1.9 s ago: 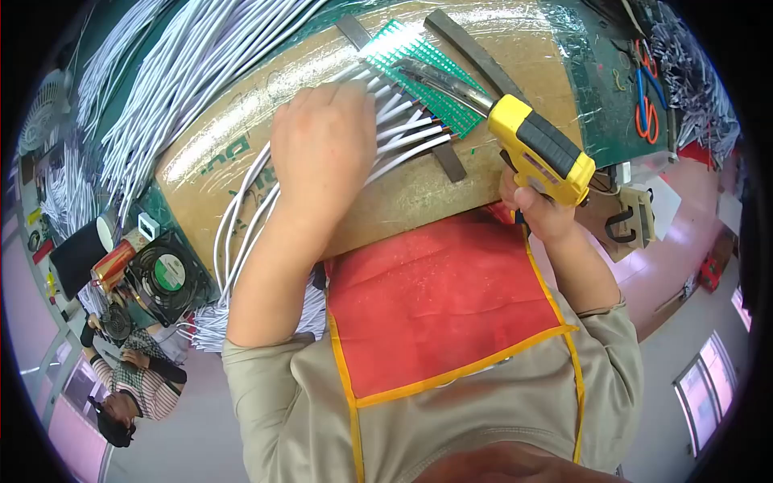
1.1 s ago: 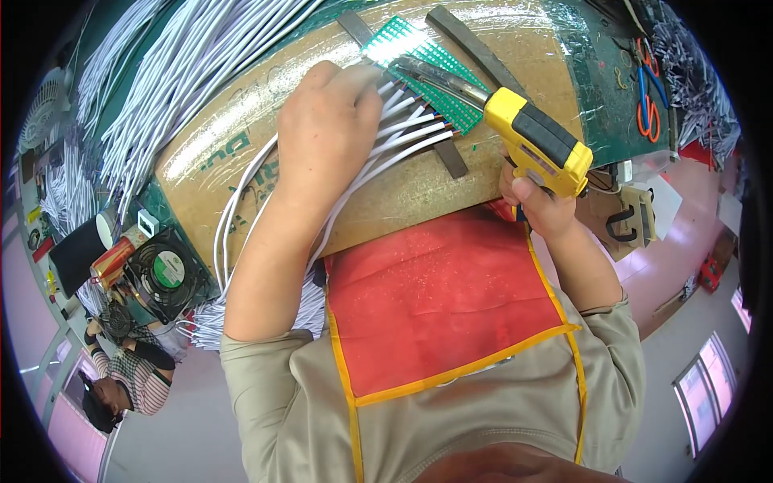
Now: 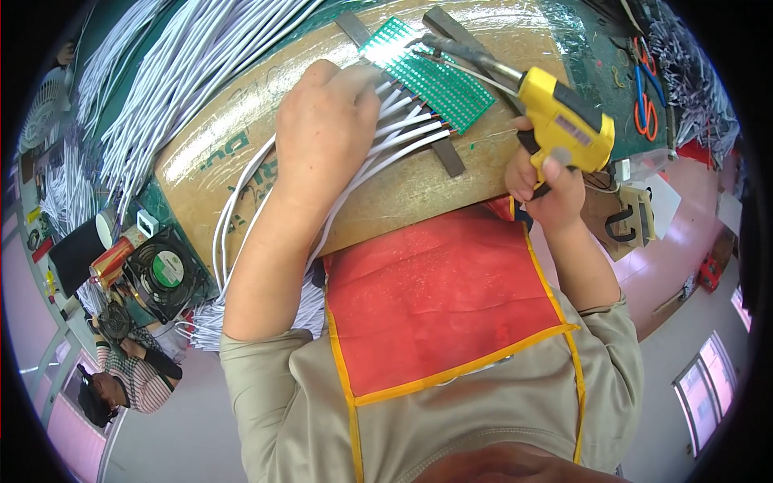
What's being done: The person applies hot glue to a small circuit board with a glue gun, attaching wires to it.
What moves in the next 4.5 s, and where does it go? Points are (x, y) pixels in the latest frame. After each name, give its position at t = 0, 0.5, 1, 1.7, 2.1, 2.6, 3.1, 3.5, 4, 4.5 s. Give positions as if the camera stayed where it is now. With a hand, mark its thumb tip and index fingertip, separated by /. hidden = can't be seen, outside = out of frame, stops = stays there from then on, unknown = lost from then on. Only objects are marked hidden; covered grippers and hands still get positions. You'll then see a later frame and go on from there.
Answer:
yellow soldering/glue gun: (559, 117) (579, 100) (587, 100) (542, 145) (534, 142) (531, 142) (540, 145) (536, 145) (543, 144) (545, 148)
left hand: (365, 90)/(367, 76) (363, 91)/(365, 76) (374, 99)/(367, 97) (372, 95)/(370, 83) (377, 98)/(371, 96) (378, 96)/(370, 98) (378, 95)/(369, 99) (377, 95)/(369, 97) (375, 106)/(371, 100) (373, 106)/(363, 105)
right hand: (545, 165)/(510, 120) (593, 120)/(549, 98) (593, 131)/(545, 102) (521, 192)/(506, 143) (512, 188)/(503, 149) (508, 189)/(506, 153) (511, 191)/(508, 154) (514, 190)/(503, 145) (518, 189)/(505, 143) (521, 193)/(508, 145)

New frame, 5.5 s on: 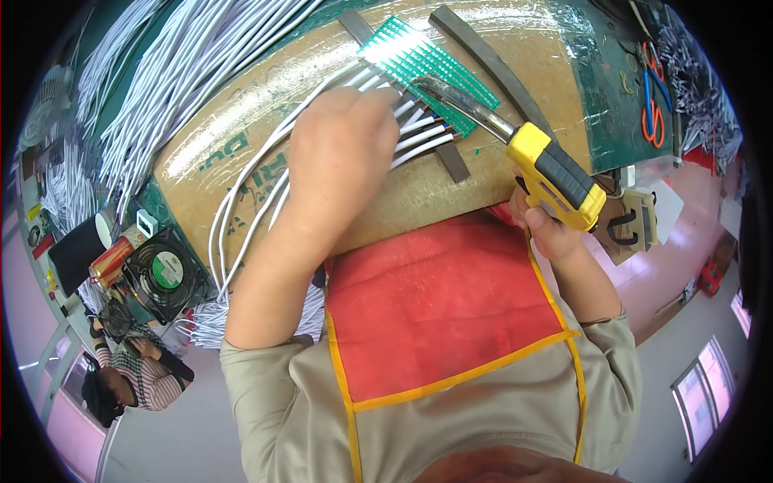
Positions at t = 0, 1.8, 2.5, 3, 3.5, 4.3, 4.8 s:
yellow soldering/glue gun: (552, 173) (556, 174) (556, 173) (563, 175) (560, 175) (562, 186) (560, 198)
right hand: (519, 215)/(514, 179) (526, 215)/(519, 186) (529, 214)/(521, 187) (538, 222)/(521, 167) (532, 219)/(522, 177) (539, 239)/(520, 188) (527, 238)/(521, 224)

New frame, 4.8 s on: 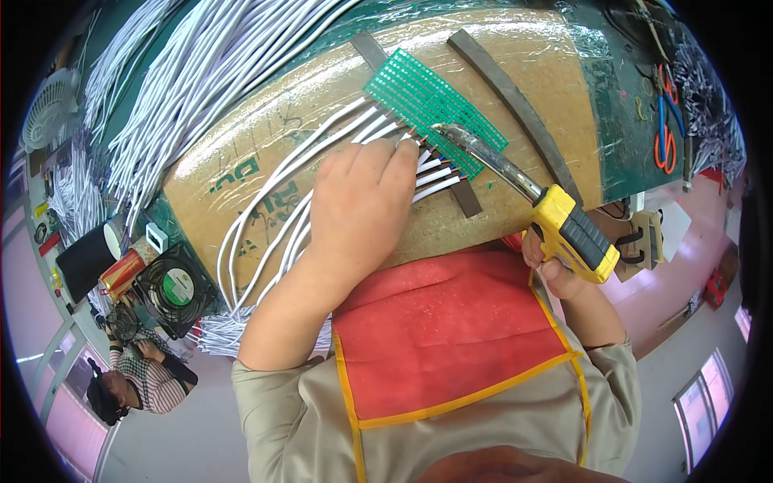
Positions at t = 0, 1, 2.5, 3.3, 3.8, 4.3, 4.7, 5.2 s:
yellow soldering/glue gun: (570, 229) (566, 223) (577, 219) (579, 218) (580, 217) (577, 218) (579, 218) (573, 223)
green circuit board with white wires: (436, 111) (436, 111) (436, 111) (436, 111) (436, 111) (438, 123) (437, 122) (418, 106)
right hand: (535, 270)/(530, 253) (539, 261)/(536, 228) (555, 260)/(537, 222) (556, 260)/(537, 215) (558, 262)/(533, 204) (556, 262)/(532, 203) (556, 262)/(534, 202) (542, 264)/(532, 224)

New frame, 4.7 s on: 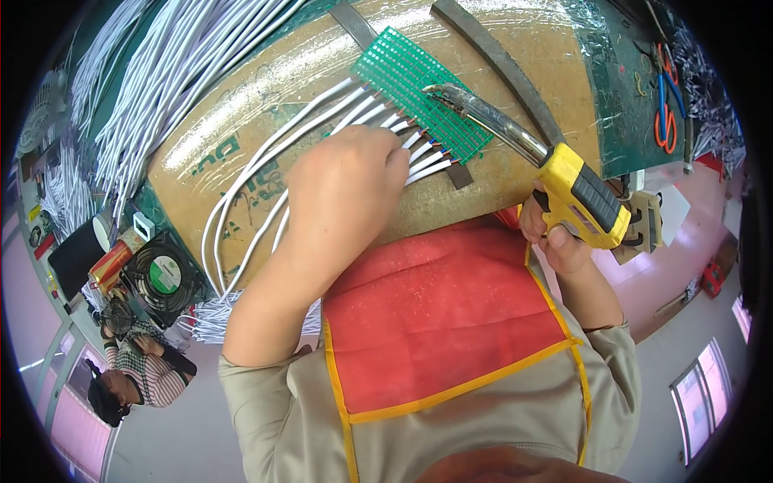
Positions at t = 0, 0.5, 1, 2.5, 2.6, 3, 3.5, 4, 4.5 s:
green circuit board with white wires: (424, 92) (404, 76) stops
left hand: (397, 154)/(385, 159) (385, 136)/(378, 130) (390, 125)/(381, 125) (392, 117)/(379, 121) (392, 117)/(379, 121) (392, 115)/(382, 126) unknown
right hand: (555, 239)/(530, 176) (539, 241)/(528, 199) (531, 241)/(527, 193) (530, 232)/(525, 188) (532, 232)/(525, 188) (549, 237)/(533, 191) (552, 241)/(528, 179) stops

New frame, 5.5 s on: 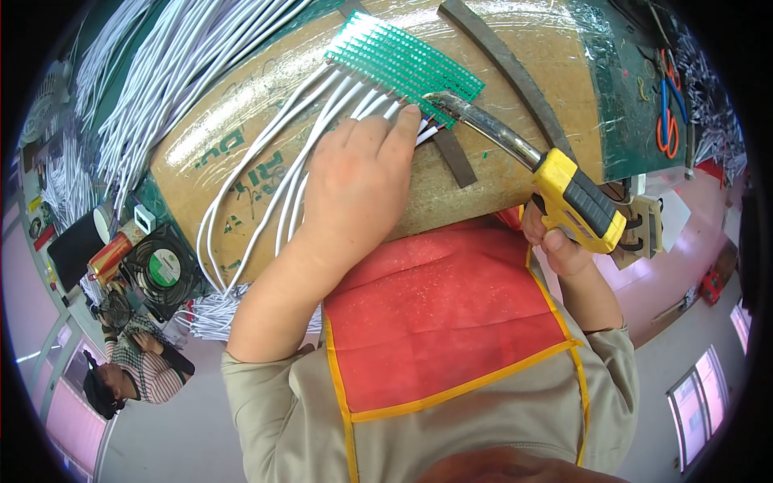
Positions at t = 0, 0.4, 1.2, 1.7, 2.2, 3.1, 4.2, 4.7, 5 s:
left hand: (397, 149)/(414, 112) (399, 151)/(411, 112) (408, 147)/(415, 115) (410, 148)/(415, 114) (394, 148)/(415, 115) (407, 148)/(403, 137) (409, 147)/(418, 127) stops

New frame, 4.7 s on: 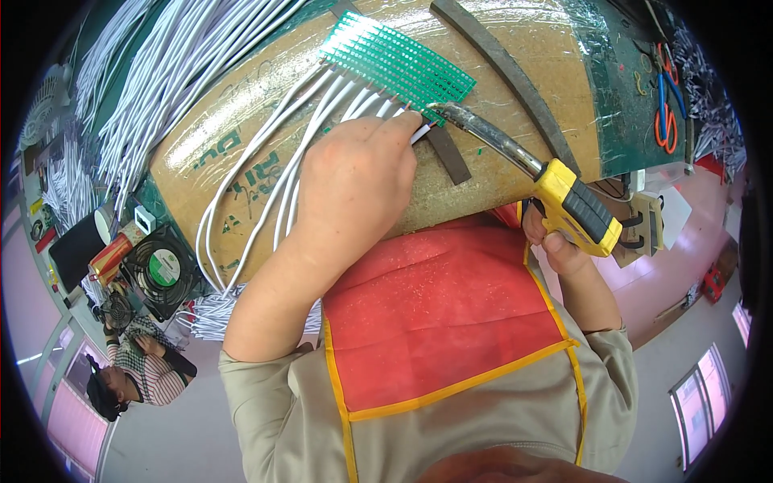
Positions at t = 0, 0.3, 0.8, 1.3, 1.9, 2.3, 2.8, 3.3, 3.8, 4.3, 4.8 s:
yellow soldering/glue gun: (572, 203) (573, 204) (577, 204) (578, 204) (575, 213) (573, 215) (569, 212) (566, 215) (582, 220) (659, 90) (615, 24)
left hand: (403, 145)/(412, 125) (402, 146)/(415, 125) (401, 148)/(414, 123) (405, 167)/(427, 134) (409, 167)/(428, 128) (409, 166)/(430, 132) (408, 166)/(431, 133) (412, 167)/(431, 133) (416, 166)/(430, 133) (410, 163)/(432, 131) (417, 165)/(429, 129)
right hand: (539, 244)/(532, 202) (541, 243)/(535, 201) (544, 241)/(537, 195) (545, 242)/(536, 196) (544, 250)/(535, 206) (544, 251)/(534, 211) (540, 248)/(535, 204) (533, 248)/(534, 207) (545, 254)/(540, 210) (665, 111)/(634, 78) (623, 34)/(601, 34)

